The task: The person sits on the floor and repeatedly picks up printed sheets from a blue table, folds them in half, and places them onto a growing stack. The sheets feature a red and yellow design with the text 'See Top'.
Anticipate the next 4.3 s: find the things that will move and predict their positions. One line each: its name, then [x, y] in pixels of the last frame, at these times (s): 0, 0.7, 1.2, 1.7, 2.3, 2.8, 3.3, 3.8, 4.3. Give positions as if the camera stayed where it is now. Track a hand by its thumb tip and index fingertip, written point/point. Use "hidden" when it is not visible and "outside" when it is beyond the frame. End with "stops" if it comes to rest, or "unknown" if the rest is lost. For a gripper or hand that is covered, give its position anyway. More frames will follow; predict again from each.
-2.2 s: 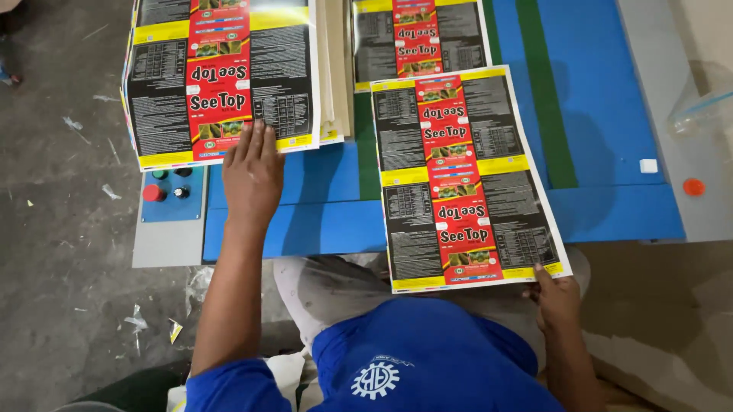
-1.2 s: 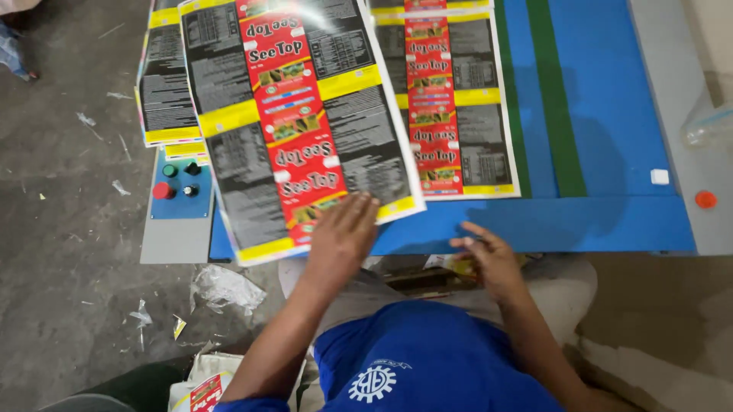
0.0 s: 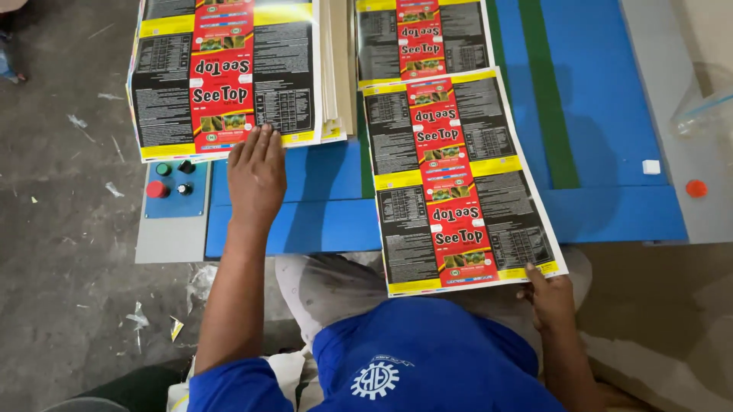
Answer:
See Top printed sheet: [447, 174] [424, 120] [436, 68] [436, 68] [436, 68] [436, 68] hidden hidden hidden
See Top printed sheet: [225, 25] [244, 71] [320, 146] [386, 163] [441, 168] [417, 147] [407, 77] stops
See Top printed sheet: hidden [205, 23] [205, 23] [205, 23] [223, 40] [242, 76] [250, 92] [316, 143] [427, 150]
left hand: [281, 148]/[275, 132] [313, 185]/[309, 171] [424, 252]/[422, 228] [298, 152]/[286, 133] [278, 158]/[270, 138] [305, 192]/[300, 175] [322, 209]/[318, 188] [418, 257]/[417, 225] [307, 156]/[266, 113]
right hand: [529, 265]/[529, 258] [490, 201]/[488, 198] [437, 247]/[428, 229] [504, 240]/[497, 244] [530, 266]/[525, 261] [492, 234]/[487, 236] [489, 203]/[495, 192] [444, 226]/[436, 227] [525, 253]/[520, 251]

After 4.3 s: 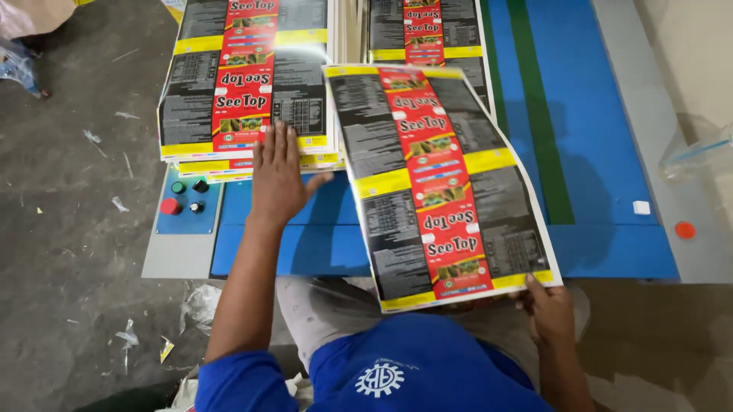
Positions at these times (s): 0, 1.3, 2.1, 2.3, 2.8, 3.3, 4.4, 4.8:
See Top printed sheet: [436, 172] [412, 13] [412, 13] [412, 13] [412, 13] [412, 13] hidden hidden
See Top printed sheet: [249, 41] [286, 110] [425, 167] [445, 163] [433, 175] [430, 115] outside outside
See Top printed sheet: hidden [232, 29] [232, 29] [230, 49] [257, 73] [280, 79] [431, 151] [446, 169]
See Top printed sheet: hidden hidden hidden hidden hidden [180, 78] [180, 78] [264, 37]
left hand: [323, 169]/[289, 127] [378, 232]/[373, 216] [295, 165]/[270, 135] [299, 168]/[273, 134] [303, 181]/[296, 160] [319, 190]/[316, 172] [313, 150]/[284, 115] [296, 152]/[292, 137]
right hand: [528, 276]/[523, 275] [466, 241]/[463, 229] [530, 268]/[525, 268] [544, 269]/[544, 260] [522, 273]/[521, 274] [490, 191]/[488, 192] [506, 250]/[508, 245] [511, 263]/[512, 259]

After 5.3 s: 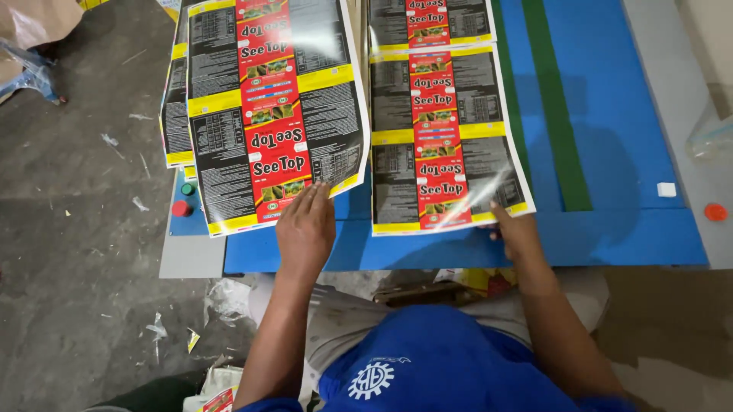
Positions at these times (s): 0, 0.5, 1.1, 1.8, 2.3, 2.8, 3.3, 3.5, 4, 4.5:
See Top printed sheet: [436, 134] [413, 35] [413, 35] [413, 35] [413, 35] hidden hidden hidden hidden hidden
See Top printed sheet: [269, 92] [309, 141] [396, 174] [431, 174] [413, 36] stops
See Top printed sheet: hidden [228, 52] [228, 52] [259, 91] [263, 99] [329, 154] [432, 164] [456, 167] [429, 166] [405, 37]
See Top printed sheet: hidden hidden hidden hidden [237, 49] [237, 49] [237, 49] [242, 62] [262, 87] [264, 100]
left hand: [327, 200]/[324, 186] [409, 240]/[404, 219] [312, 160]/[291, 138] [313, 194]/[310, 180] [321, 206]/[317, 188] [439, 262]/[437, 233] [307, 160]/[282, 132] [317, 182]/[287, 150] [319, 195]/[315, 179] [326, 207]/[323, 188]
right hand: [493, 205]/[495, 201] [450, 240]/[443, 227] [533, 246]/[531, 240] [529, 263]/[525, 261] [515, 216]/[516, 209] [455, 228]/[450, 223] [537, 251]/[536, 246] [548, 262]/[547, 257] [516, 261]/[511, 264] [507, 225]/[506, 217]

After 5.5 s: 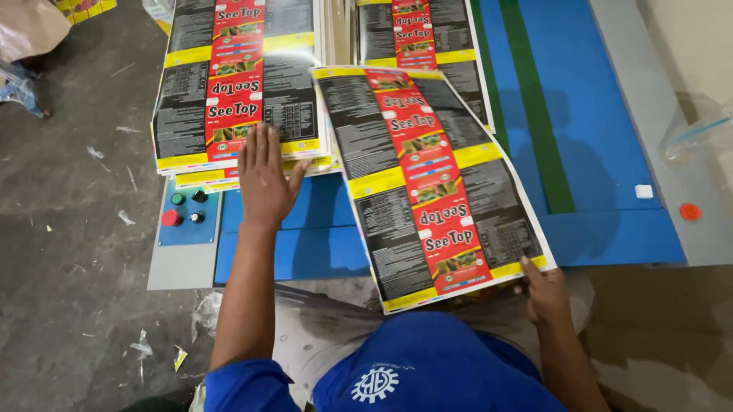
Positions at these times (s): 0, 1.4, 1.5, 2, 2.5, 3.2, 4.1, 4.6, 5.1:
See Top printed sheet: [429, 171] [427, 109] [427, 109] [427, 109] [427, 109] [427, 109] hidden hidden hidden
See Top printed sheet: [237, 50] [296, 122] [311, 134] [379, 166] [452, 179] [433, 143] [417, 42] stops
See Top printed sheet: hidden [226, 39] [226, 39] [226, 39] [247, 53] [268, 76] [346, 165] [437, 173] [435, 175]
See Top printed sheet: hidden hidden hidden hidden hidden hidden [238, 50] [238, 50] [260, 77]
left hand: [302, 159]/[275, 128] [380, 241]/[381, 223] [398, 252]/[403, 230] [353, 205]/[349, 184] [301, 173]/[287, 151] [321, 191]/[318, 179] [401, 245]/[397, 221] [307, 177]/[276, 146] [302, 181]/[300, 172]
right hand: [523, 260]/[520, 256] [466, 248]/[463, 234] [443, 249]/[437, 233] [493, 242]/[492, 240] [530, 271]/[526, 268] [499, 220]/[496, 223] [473, 236]/[469, 229] [535, 268]/[533, 258] [518, 268]/[516, 256]

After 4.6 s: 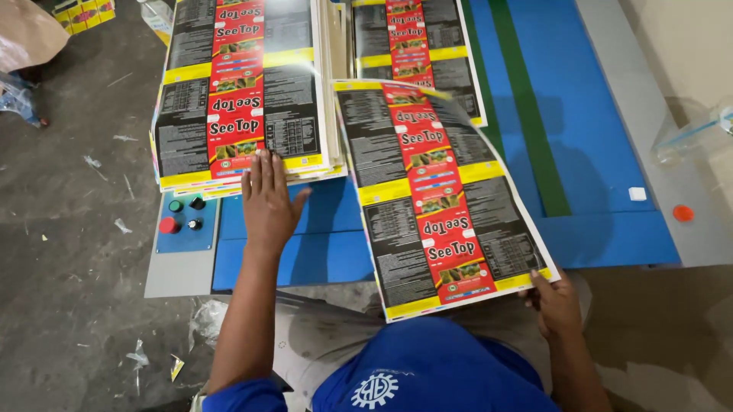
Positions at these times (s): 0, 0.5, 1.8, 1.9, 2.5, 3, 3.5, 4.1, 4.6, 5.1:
See Top printed sheet: [435, 183] [434, 185] [428, 80] [428, 80] [428, 80] [428, 80] hidden hidden hidden hidden
See Top printed sheet: [238, 65] [260, 90] [376, 181] [396, 183] [451, 195] [423, 156] [410, 77] stops
See Top printed sheet: hidden hidden [239, 65] [239, 65] [250, 76] [256, 94] [298, 141] [398, 177] [454, 191] [429, 163]
See Top printed sheet: hidden hidden hidden hidden hidden hidden [180, 107] [180, 107] [246, 74] [258, 103]
left hand: [306, 188]/[275, 157] [301, 192]/[300, 183] [348, 215]/[340, 194] [307, 185]/[297, 168] [283, 180]/[280, 168] [302, 197]/[299, 188] [381, 253]/[382, 235] [312, 181]/[303, 165] [286, 181]/[277, 168] [313, 205]/[307, 193]
right hand: [533, 274]/[531, 264] [516, 274]/[515, 263] [493, 248]/[491, 243] [509, 254]/[507, 249] [535, 280]/[533, 274] [494, 224]/[491, 225] [453, 253]/[447, 237] [510, 255]/[505, 258] [543, 282]/[538, 280] [496, 244]/[493, 246]

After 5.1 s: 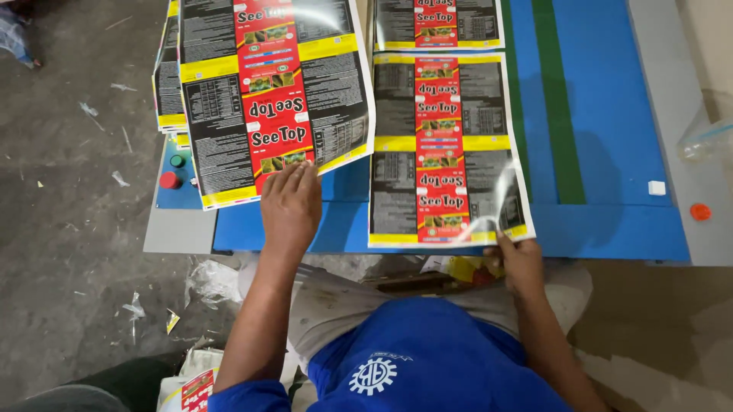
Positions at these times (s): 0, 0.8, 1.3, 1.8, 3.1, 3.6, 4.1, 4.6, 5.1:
See Top printed sheet: [440, 143] [441, 27] [441, 27] [441, 27] hidden hidden hidden hidden hidden
See Top printed sheet: [268, 58] [343, 139] [420, 163] [459, 174] [492, 80] stops
See Top printed sheet: hidden [240, 15] [240, 15] [249, 24] [322, 110] [393, 138] [441, 151] [427, 104] [449, 54]
See Top printed sheet: hidden hidden hidden hidden [237, 8] [237, 8] outside outside [347, 78]
left hand: [317, 176]/[312, 164] [425, 250]/[426, 230] [314, 140]/[293, 112] [289, 148]/[286, 138] [389, 230]/[395, 202] [347, 187]/[340, 162] [304, 125]/[283, 92] [289, 129]/[286, 112] [408, 217]/[418, 190]
right hand: [498, 232]/[494, 234] [455, 224]/[450, 219] [522, 247]/[517, 249] [532, 270]/[527, 265] [440, 221]/[432, 208] [489, 237]/[490, 232] [505, 243]/[506, 238] [480, 185]/[478, 186] [434, 206]/[425, 198]

